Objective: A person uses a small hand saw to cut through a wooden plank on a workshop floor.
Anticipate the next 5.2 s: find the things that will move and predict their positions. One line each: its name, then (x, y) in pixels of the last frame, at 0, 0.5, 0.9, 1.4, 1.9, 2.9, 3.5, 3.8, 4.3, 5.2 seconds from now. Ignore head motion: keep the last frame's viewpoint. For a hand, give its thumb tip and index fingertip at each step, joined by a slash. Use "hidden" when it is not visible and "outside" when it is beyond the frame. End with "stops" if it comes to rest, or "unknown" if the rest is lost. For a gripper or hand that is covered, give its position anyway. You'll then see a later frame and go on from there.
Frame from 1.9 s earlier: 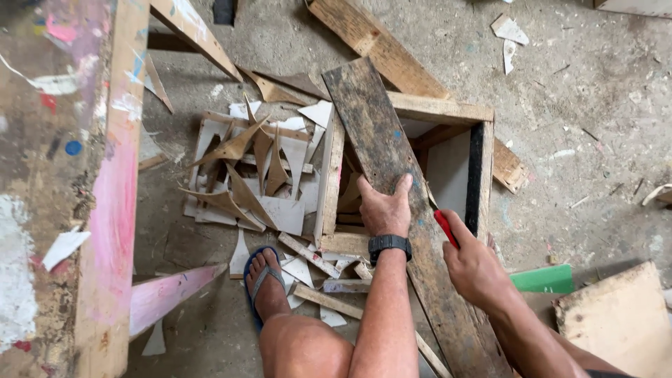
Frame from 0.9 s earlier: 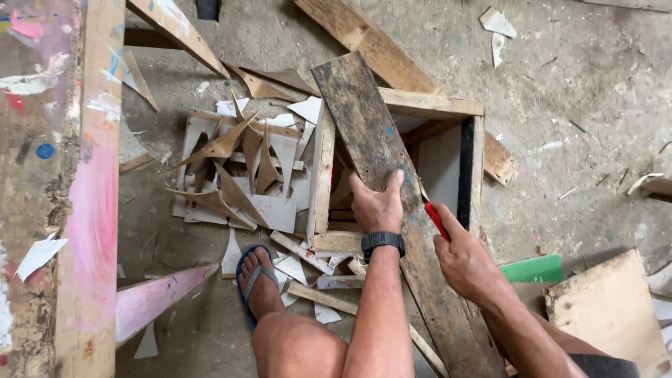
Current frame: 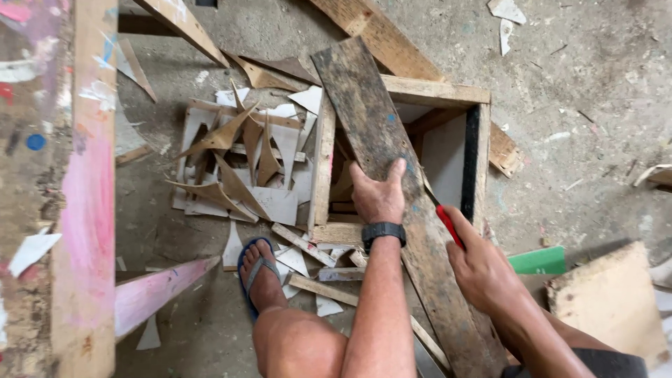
small hand saw with red handle: (441, 212) (435, 206) (474, 264) (431, 198) (480, 268) (444, 222) (490, 285) (428, 199) (492, 285) (470, 254)
right hand: (450, 252)/(441, 212) (447, 236)/(434, 206) (487, 302)/(480, 258) (435, 228)/(426, 189) (490, 298)/(484, 260) (461, 256)/(450, 224) (502, 335)/(493, 282) (430, 226)/(424, 190) (510, 331)/(493, 281) (485, 297)/(468, 255)

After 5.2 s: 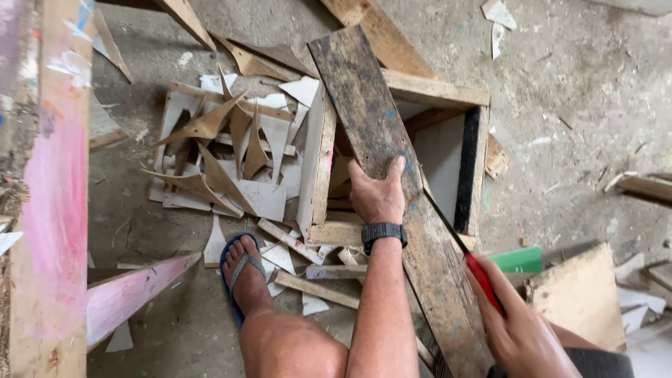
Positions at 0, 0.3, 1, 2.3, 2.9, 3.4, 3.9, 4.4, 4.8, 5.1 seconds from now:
small hand saw with red handle: (469, 257) (431, 201) (430, 201) (449, 234) (428, 201) (451, 240) (449, 232) (427, 201) (468, 266) (442, 227)
right hand: (484, 300)/(467, 258) (431, 231)/(425, 193) (433, 233)/(424, 193) (461, 266)/(451, 227) (434, 230)/(425, 194) (464, 272)/(457, 237) (463, 271)/(453, 229) (440, 237)/(431, 203) (480, 301)/(476, 254) (456, 263)/(445, 224)

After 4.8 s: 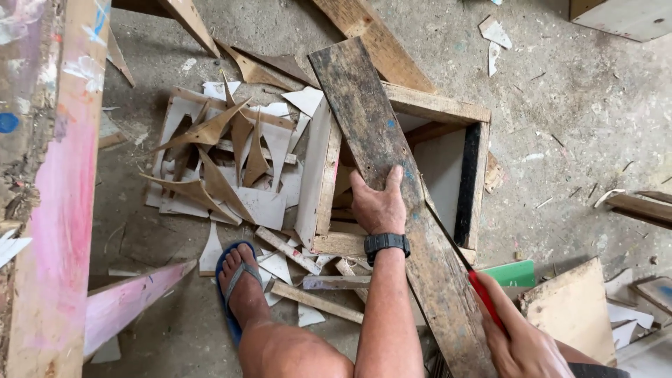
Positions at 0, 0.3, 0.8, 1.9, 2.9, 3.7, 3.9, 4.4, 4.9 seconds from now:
small hand saw with red handle: (471, 274) (446, 235) (460, 258) (471, 264) (434, 214) (437, 217) (438, 221) (435, 219) (429, 215)
left hand: (399, 163)/(351, 168) (399, 166)/(352, 171) (398, 162)/(351, 167) (398, 162)/(353, 167) (396, 162)/(355, 166) (396, 163)/(353, 167) (398, 166)/(350, 166) (426, 165)/(419, 165) (425, 164)/(407, 159)
right hand: (484, 310)/(479, 263) (460, 271)/(449, 233) (467, 288)/(458, 244) (480, 297)/(473, 262) (445, 241)/(433, 210) (447, 244)/(436, 210) (444, 243)/(438, 206) (441, 241)/(437, 206) (436, 236)/(434, 208)

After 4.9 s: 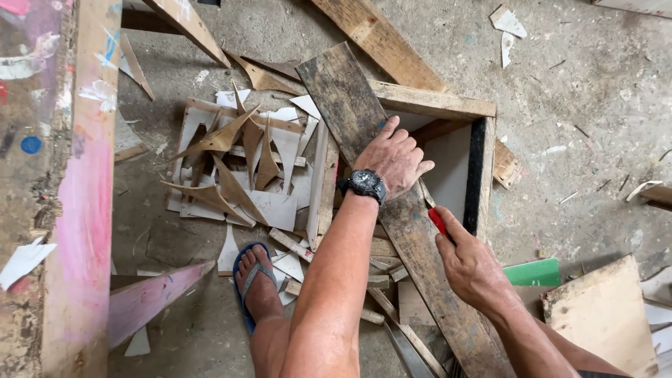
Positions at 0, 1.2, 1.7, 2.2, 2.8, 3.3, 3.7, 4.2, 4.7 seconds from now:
small hand saw with red handle: (434, 215) (493, 301) (436, 216) (441, 223) (478, 282) (440, 224) (482, 290) (444, 230) (439, 221)
right hand: (440, 236)/(439, 208) (511, 339)/(502, 295) (446, 238)/(435, 214) (451, 256)/(440, 235) (490, 314)/(485, 268) (447, 246)/(440, 216) (495, 327)/(486, 281) (452, 258)/(442, 227) (448, 248)/(437, 224)

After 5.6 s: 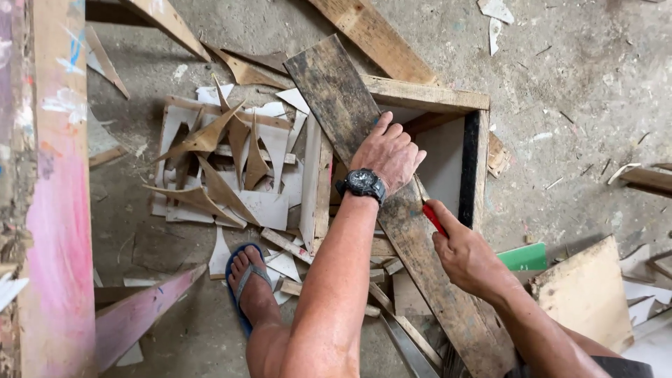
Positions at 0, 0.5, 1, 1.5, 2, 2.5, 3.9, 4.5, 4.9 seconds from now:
small hand saw with red handle: (428, 211) (485, 288) (433, 218) (438, 229) (481, 285) (427, 215) (448, 240) (429, 215) (484, 287)
right hand: (434, 239)/(425, 203) (499, 321)/(490, 274) (445, 245)/(436, 212) (450, 262)/(439, 231) (495, 323)/(487, 274) (435, 236)/(425, 204) (458, 269)/(447, 236) (439, 235)/(432, 209) (504, 324)/(490, 279)

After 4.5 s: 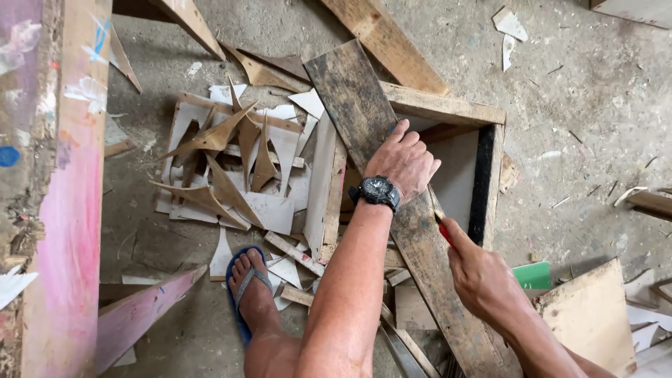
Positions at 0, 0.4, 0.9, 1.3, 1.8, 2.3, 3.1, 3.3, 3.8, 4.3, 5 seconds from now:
small hand saw with red handle: (441, 226) (495, 304) (453, 242) (457, 247) (463, 251) (438, 221) (440, 224) (437, 218) (459, 254) (450, 240) (443, 229)
right hand: (451, 248)/(444, 220) (513, 343)/(502, 296) (468, 284)/(461, 245) (473, 290)/(464, 251) (479, 293)/(468, 253) (453, 248)/(443, 219) (455, 261)/(440, 225) (454, 255)/(438, 225) (479, 297)/(469, 259) (468, 276)/(454, 239) (454, 260)/(441, 227)

